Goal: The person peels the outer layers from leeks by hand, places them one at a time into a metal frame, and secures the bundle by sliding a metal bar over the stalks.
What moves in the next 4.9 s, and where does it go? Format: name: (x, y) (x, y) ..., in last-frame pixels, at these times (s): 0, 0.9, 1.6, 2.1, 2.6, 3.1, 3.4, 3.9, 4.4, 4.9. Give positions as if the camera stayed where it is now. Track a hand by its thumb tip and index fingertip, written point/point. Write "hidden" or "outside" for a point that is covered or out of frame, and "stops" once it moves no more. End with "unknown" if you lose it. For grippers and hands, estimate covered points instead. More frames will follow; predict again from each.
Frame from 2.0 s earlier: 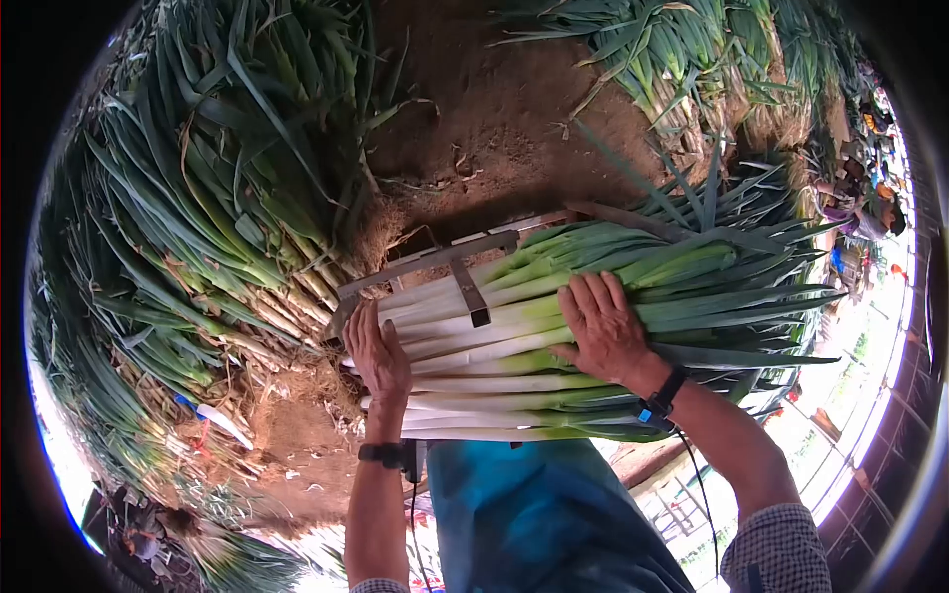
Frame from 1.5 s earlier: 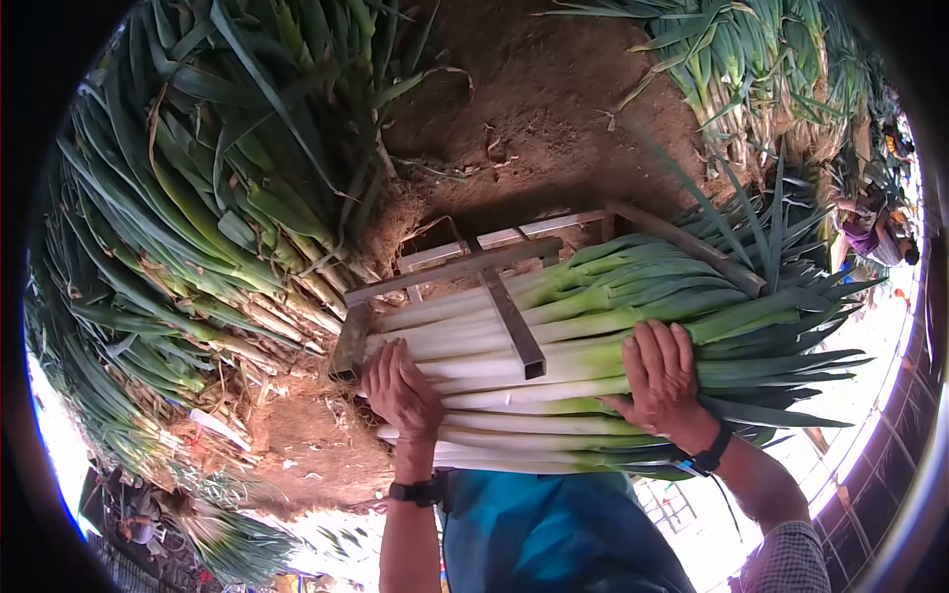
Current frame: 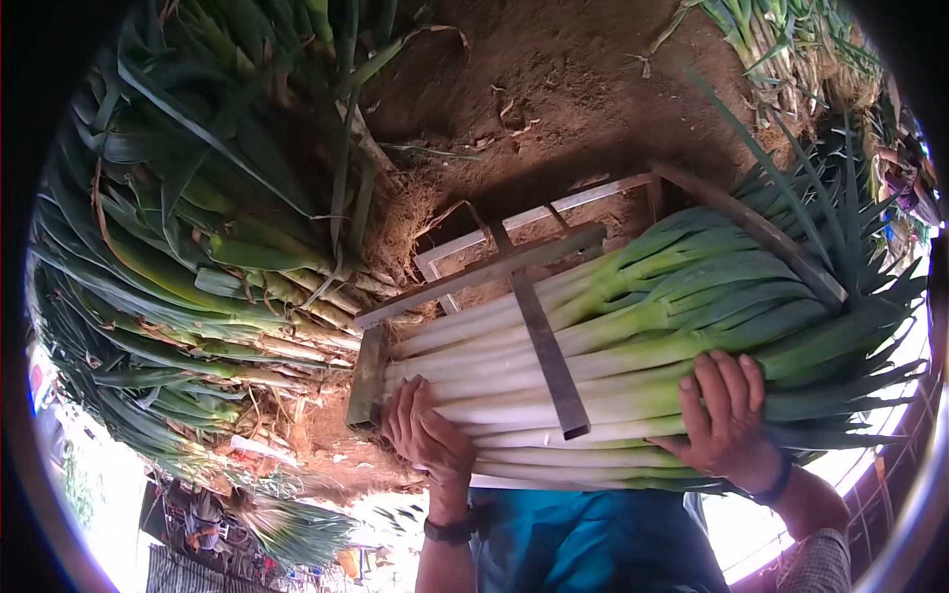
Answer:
bundle of peeled leeks: (615, 371) (591, 431) (538, 388) (517, 396) (518, 403) (534, 409) (551, 409) (568, 403) (603, 380) (611, 389)
left hand: (426, 408)/(422, 382) (429, 416)/(423, 393) (458, 400)/(433, 374) (460, 410)/(431, 381) (461, 414)/(427, 385) (447, 400)/(422, 373) (404, 362)/(404, 353) (440, 363)/(442, 351) (448, 364)/(440, 358) (453, 357)/(440, 353)
right hand: (657, 436)/(690, 378) (635, 461)/(648, 427) (469, 298)/(474, 289) (468, 348)/(469, 342) (490, 354)/(489, 340) (490, 355)/(488, 339) (494, 355)/(487, 341) (500, 356)/(491, 340) (570, 249)/(568, 241) (620, 322)/(628, 290)

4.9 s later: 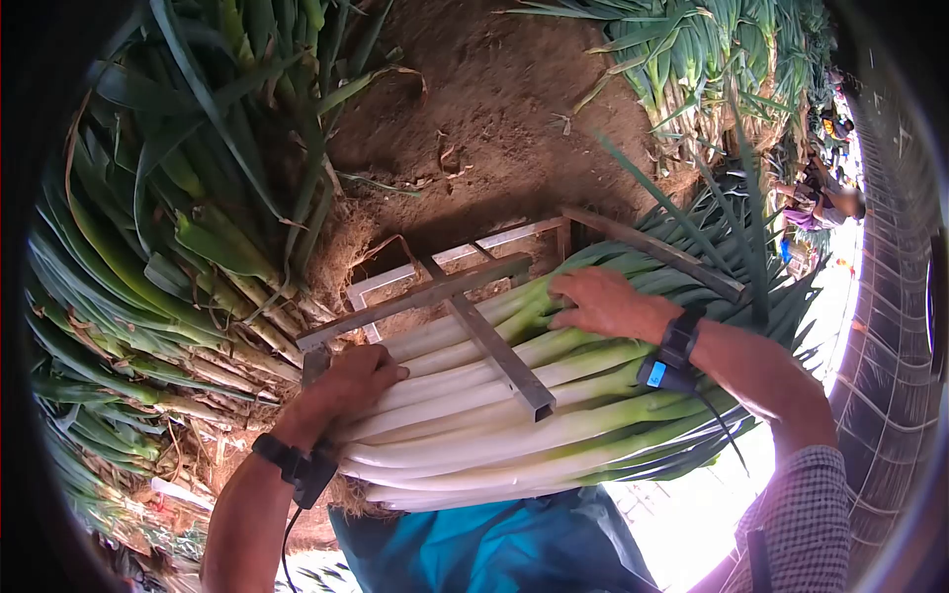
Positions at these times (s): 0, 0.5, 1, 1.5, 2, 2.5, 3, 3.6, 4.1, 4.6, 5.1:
left hand: (404, 371)/(386, 373) (403, 373)/(388, 372) (407, 378)/(391, 378) (405, 369)/(386, 372) (407, 375)/(388, 372) (412, 377)/(391, 366) (406, 375)/(389, 370) (408, 373)/(392, 375) (426, 404)/(405, 377) (448, 415)/(421, 380) (448, 416)/(417, 387)
right hand: (557, 327)/(561, 301) (554, 329)/(561, 302) (548, 323)/(551, 301) (547, 323)/(536, 296) (544, 324)/(538, 313) (527, 339)/(528, 317) (533, 335)/(535, 318) (553, 332)/(547, 315) (547, 324)/(542, 308) (546, 324)/(541, 305) (414, 356)/(417, 352)

